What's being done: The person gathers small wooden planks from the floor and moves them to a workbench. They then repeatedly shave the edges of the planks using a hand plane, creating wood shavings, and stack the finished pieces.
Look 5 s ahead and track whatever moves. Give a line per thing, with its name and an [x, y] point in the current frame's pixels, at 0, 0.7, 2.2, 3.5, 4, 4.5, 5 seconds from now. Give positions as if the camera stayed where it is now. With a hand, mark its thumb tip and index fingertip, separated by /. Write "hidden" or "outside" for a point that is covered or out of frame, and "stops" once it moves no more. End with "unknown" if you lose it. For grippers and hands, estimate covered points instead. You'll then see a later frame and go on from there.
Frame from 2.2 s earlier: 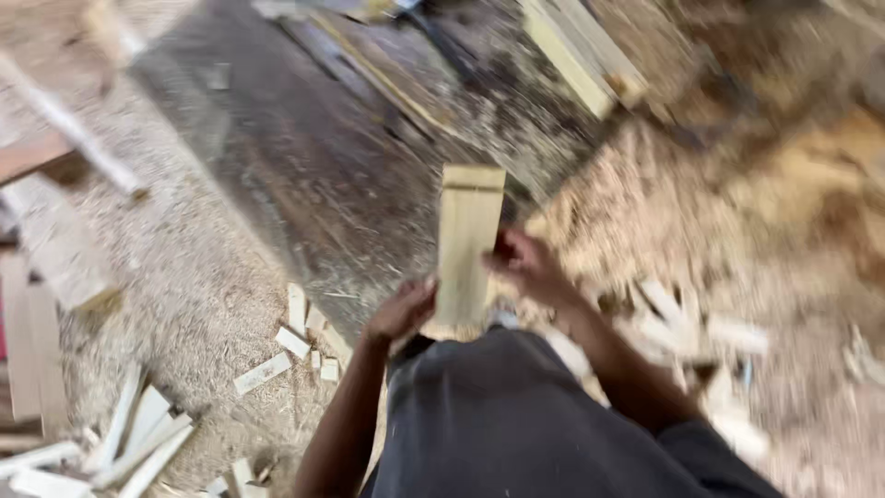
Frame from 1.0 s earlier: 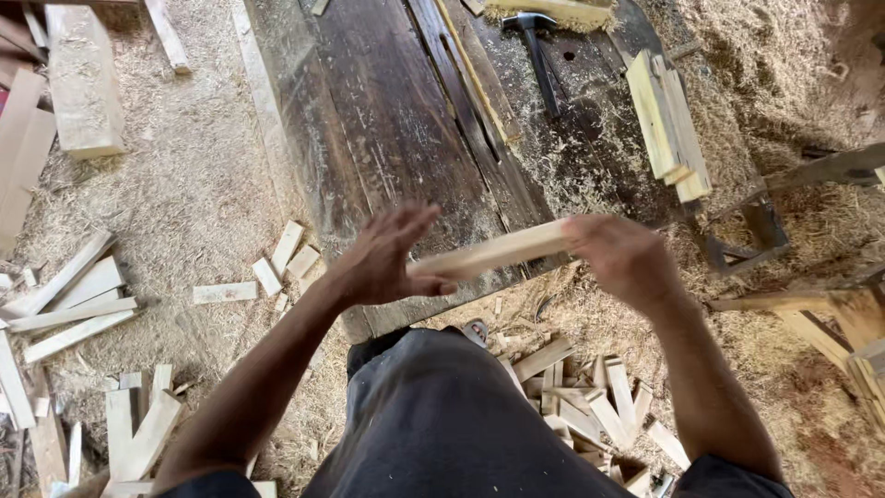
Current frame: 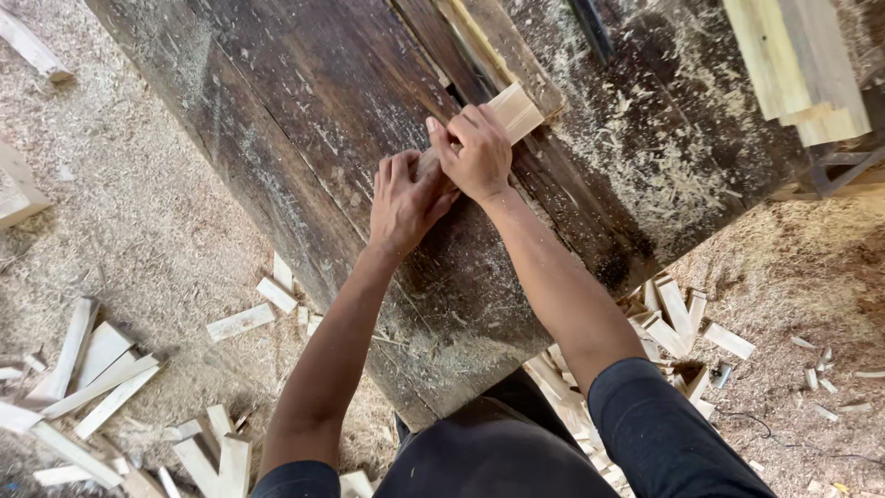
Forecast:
pale tan wooden plank: [470, 138] [442, 87] [471, 159] [365, 22] [632, 340] hidden hidden
pale yellowish wooden plank: [781, 41] [781, 41] [781, 41] hidden hidden hidden outside
left hand: [460, 191]/[449, 149] [426, 148]/[420, 101] [462, 202]/[435, 142] [377, 63]/[340, 26] [616, 429]/[611, 393] [593, 410]/[576, 366] [425, 422]/[402, 385]
right hand: [419, 108]/[445, 131] [385, 56]/[414, 83] [446, 145]/[458, 150] [344, 63]/[372, 86] [616, 355]/[622, 327] [741, 246]/[782, 227] outside

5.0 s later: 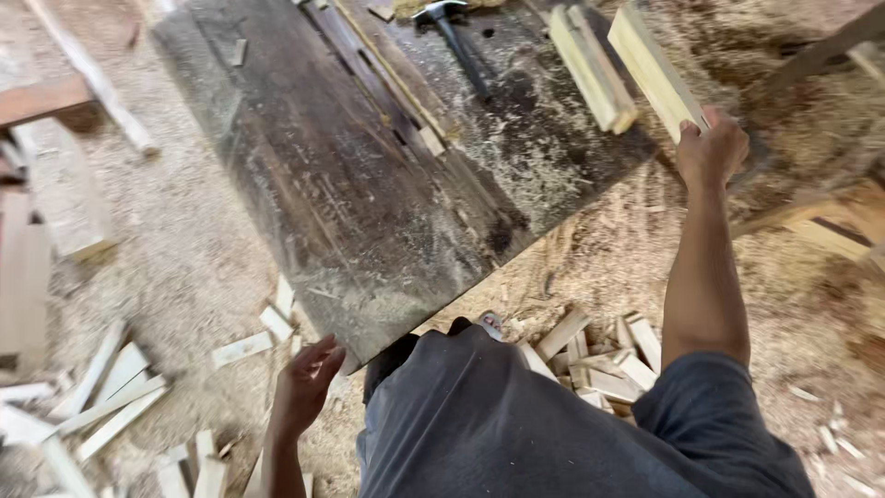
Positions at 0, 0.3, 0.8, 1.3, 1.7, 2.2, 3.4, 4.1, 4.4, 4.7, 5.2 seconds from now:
pale yellowish wooden plank: [655, 72] [600, 138] [404, 274] [334, 228] [365, 154] [389, 138] [348, 208] [380, 146] [379, 139] [372, 125] [318, 82]
small wooden offcut: [431, 141] [431, 141] [431, 141] [468, 163] hidden hidden hidden hidden hidden hidden hidden
left hand: [345, 351]/[337, 332] [467, 297]/[458, 236] [395, 322]/[374, 259] [350, 273]/[312, 234] [388, 203]/[374, 166] [389, 187]/[381, 152] [369, 255]/[360, 213] [396, 181]/[381, 141] [390, 182]/[380, 158] [380, 166]/[370, 140] [334, 98]/[318, 83]
right hand: [683, 121]/[699, 107] [690, 192]/[702, 163] [450, 250]/[445, 256] [451, 167]/[463, 176] [377, 176]/[387, 177] [362, 129]/[378, 145] [382, 253]/[376, 213] [361, 136]/[371, 138] [352, 117]/[369, 126] [345, 107]/[361, 118] [300, 91]/[315, 99]

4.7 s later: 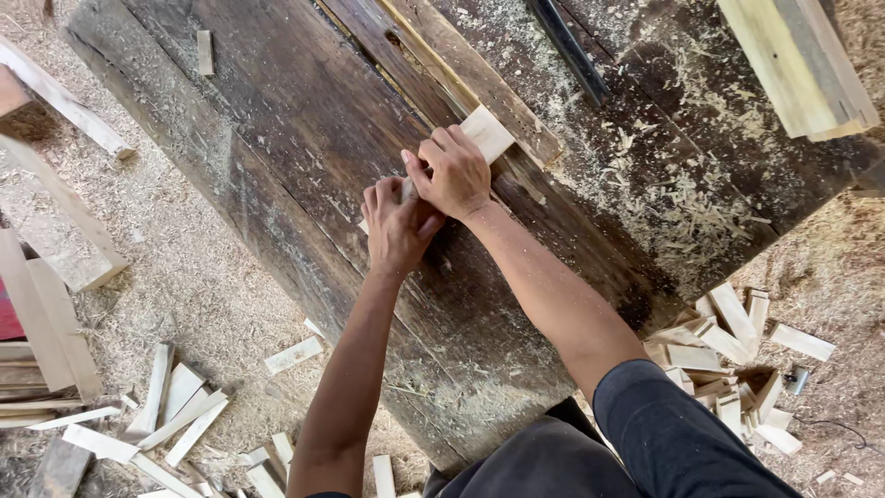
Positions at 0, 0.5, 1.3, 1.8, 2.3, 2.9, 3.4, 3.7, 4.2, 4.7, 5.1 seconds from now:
pale yellowish wooden plank: [440, 172] [351, 119] hidden hidden hidden hidden hidden hidden hidden hidden hidden
pale cream wooden plank: [794, 58] [794, 58] [799, 48] [802, 42] outside outside outside [497, 491] [504, 497] [379, 401] [448, 249]
small wooden offcut: hidden [464, 108] [464, 108] [464, 108] [464, 108] [464, 108] [464, 108] [464, 108] [464, 108] [480, 406] hidden
left hand: [447, 211]/[428, 176] [372, 131]/[343, 111] [642, 493]/[628, 434] outside outside/[468, 470] outside/[526, 438] outside/[471, 436] outside/[480, 433] outside/[482, 434] [404, 448]/[355, 397] [472, 264]/[432, 208]
right hand: [392, 144]/[418, 156] [329, 145]/[349, 147] [744, 451]/[794, 427] [797, 103]/[856, 55] outside [622, 415]/[587, 396] [549, 417]/[507, 407] [562, 410]/[528, 405] [569, 423]/[533, 409] [444, 442]/[444, 432] [412, 231]/[428, 229]

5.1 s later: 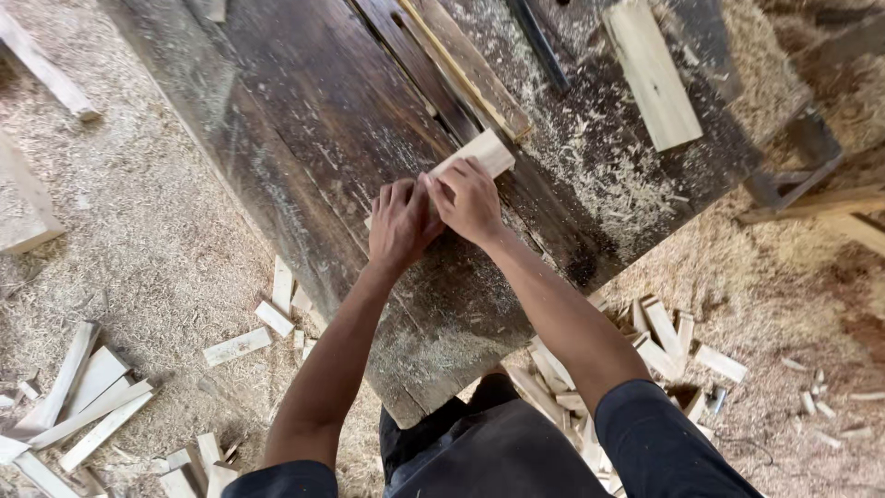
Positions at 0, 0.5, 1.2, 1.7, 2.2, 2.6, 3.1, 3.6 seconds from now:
pale cream wooden plank: [442, 184] [442, 150] [400, 87] [387, 227] [459, 262] [408, 241] [451, 172] [446, 137]
small wooden offcut: hidden hidden [471, 97] [471, 97] [471, 97] [491, 159] hidden hidden
left hand: [457, 213]/[429, 157] [445, 194]/[424, 139] [402, 105]/[394, 64] [403, 264]/[390, 233] [435, 306]/[421, 253] [402, 292]/[370, 243] [441, 214]/[431, 168] [428, 190]/[422, 153]
right hand: [412, 169]/[425, 172] [407, 121]/[424, 145] [351, 53]/[369, 72] [426, 281]/[425, 230] [446, 282]/[438, 268] [481, 177]/[498, 167] [416, 169]/[432, 176] [397, 115]/[416, 133]

